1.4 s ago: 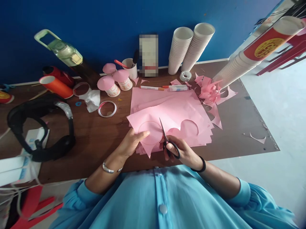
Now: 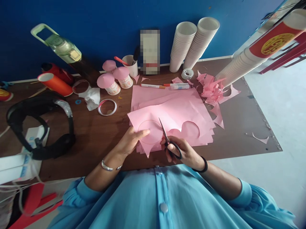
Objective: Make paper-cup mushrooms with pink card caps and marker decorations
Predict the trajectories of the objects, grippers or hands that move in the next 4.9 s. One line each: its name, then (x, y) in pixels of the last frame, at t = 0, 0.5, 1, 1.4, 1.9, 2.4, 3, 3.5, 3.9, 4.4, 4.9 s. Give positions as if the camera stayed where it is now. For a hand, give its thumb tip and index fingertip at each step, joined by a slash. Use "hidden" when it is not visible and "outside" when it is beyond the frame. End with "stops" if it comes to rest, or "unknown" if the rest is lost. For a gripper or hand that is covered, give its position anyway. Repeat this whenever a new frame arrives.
black-handled scissors: (168, 140) (169, 140) (169, 140) (169, 142) (168, 142) (168, 142) (169, 142) (171, 141) (172, 137) (168, 131) (168, 133)
left hand: (152, 130)/(156, 126) (152, 129)/(156, 125) (151, 129)/(155, 124) (150, 129)/(154, 126) (150, 128)/(154, 124) (149, 127)/(151, 123) (148, 126)/(152, 121) (148, 122)/(152, 119) (150, 123)/(152, 122) (150, 123)/(154, 120) (150, 126)/(155, 120)
right hand: (167, 144)/(163, 147) (168, 144)/(164, 147) (168, 144)/(164, 148) (167, 145)/(163, 149) (167, 146)/(164, 149) (167, 146)/(164, 150) (167, 147)/(164, 150) (171, 144)/(166, 150) (171, 140)/(168, 146) (168, 134)/(165, 140) (167, 137)/(163, 142)

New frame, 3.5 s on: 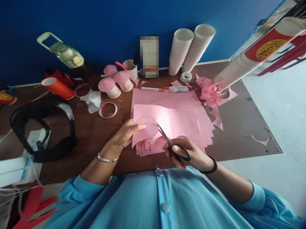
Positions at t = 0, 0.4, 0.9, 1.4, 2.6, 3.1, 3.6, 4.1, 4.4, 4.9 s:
black-handled scissors: (170, 143) (171, 139) (167, 133) (167, 135) (169, 141) (169, 142) (170, 142) stops
left hand: (148, 125)/(152, 121) (150, 126)/(152, 124) (150, 126)/(154, 123) (150, 128)/(154, 122) (148, 126)/(149, 128) (149, 127)/(147, 132) (149, 127)/(150, 128) stops
right hand: (170, 146)/(165, 152) (170, 142)/(167, 148) (168, 136)/(164, 142) (167, 139)/(163, 144) (170, 149)/(163, 149) (170, 151)/(163, 149) (172, 152)/(164, 149) (171, 151)/(163, 148) (171, 150)/(164, 149) (171, 148)/(165, 148)

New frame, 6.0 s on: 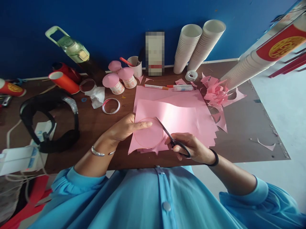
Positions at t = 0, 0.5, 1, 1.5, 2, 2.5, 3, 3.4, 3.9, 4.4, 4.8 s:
black-handled scissors: (173, 141) (173, 141) (173, 140) (172, 139) (168, 129) (165, 135) (166, 132) (166, 130) (167, 131) (168, 132) (169, 133)
left hand: (153, 124)/(151, 125) (153, 124)/(151, 124) (154, 124)/(151, 121) (154, 123)/(149, 123) (136, 129)/(146, 128) (147, 114)/(145, 115) (150, 117)/(148, 122) (153, 117)/(150, 119) (154, 118)/(152, 123) stops
right hand: (173, 148)/(167, 148) (173, 149)/(168, 148) (172, 149)/(167, 147) (170, 148)/(167, 147) (166, 133)/(161, 133) (160, 142)/(158, 140) (161, 137)/(160, 135) (162, 137)/(160, 135) (163, 137)/(161, 137) (165, 138)/(163, 138) (165, 138)/(163, 139)

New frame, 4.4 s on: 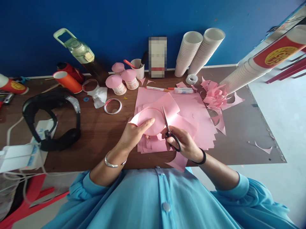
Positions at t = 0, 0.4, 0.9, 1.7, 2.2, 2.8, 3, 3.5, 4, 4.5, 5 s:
left hand: (155, 119)/(153, 122) (155, 120)/(152, 123) (154, 120)/(146, 131) (153, 120)/(145, 129) (153, 121)/(142, 130) (150, 116)/(140, 123) (149, 116)/(140, 123) (150, 118)/(137, 129) (149, 119)/(138, 128) (150, 120)/(145, 119) (148, 123)/(141, 122)
right hand: (167, 138)/(164, 138) (167, 138)/(164, 139) (166, 138)/(163, 139) (166, 141)/(163, 140) (165, 141)/(164, 142) (166, 142)/(164, 142) (166, 143)/(163, 142) (162, 141)/(163, 139) stops

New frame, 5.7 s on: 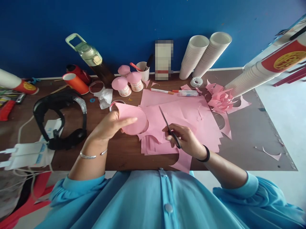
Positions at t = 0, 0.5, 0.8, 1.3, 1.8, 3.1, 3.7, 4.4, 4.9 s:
black-handled scissors: (170, 131) (174, 121) (183, 111) (176, 110) (171, 118) (168, 120) stops
pink card circle: (134, 120) (146, 108) (155, 109) (162, 109) (151, 105) (155, 108) stops
left hand: (138, 119)/(136, 113) (150, 111)/(145, 116) (158, 109)/(154, 113) (165, 106)/(161, 109) (154, 99)/(152, 103) (157, 103)/(156, 106) (157, 103)/(155, 106) (157, 103)/(154, 108) (156, 103)/(152, 108)
right hand: (165, 138)/(164, 135) (170, 125)/(170, 120) (174, 116)/(175, 111) (166, 111)/(170, 114) (163, 122)/(165, 120) (163, 126)/(163, 125) stops

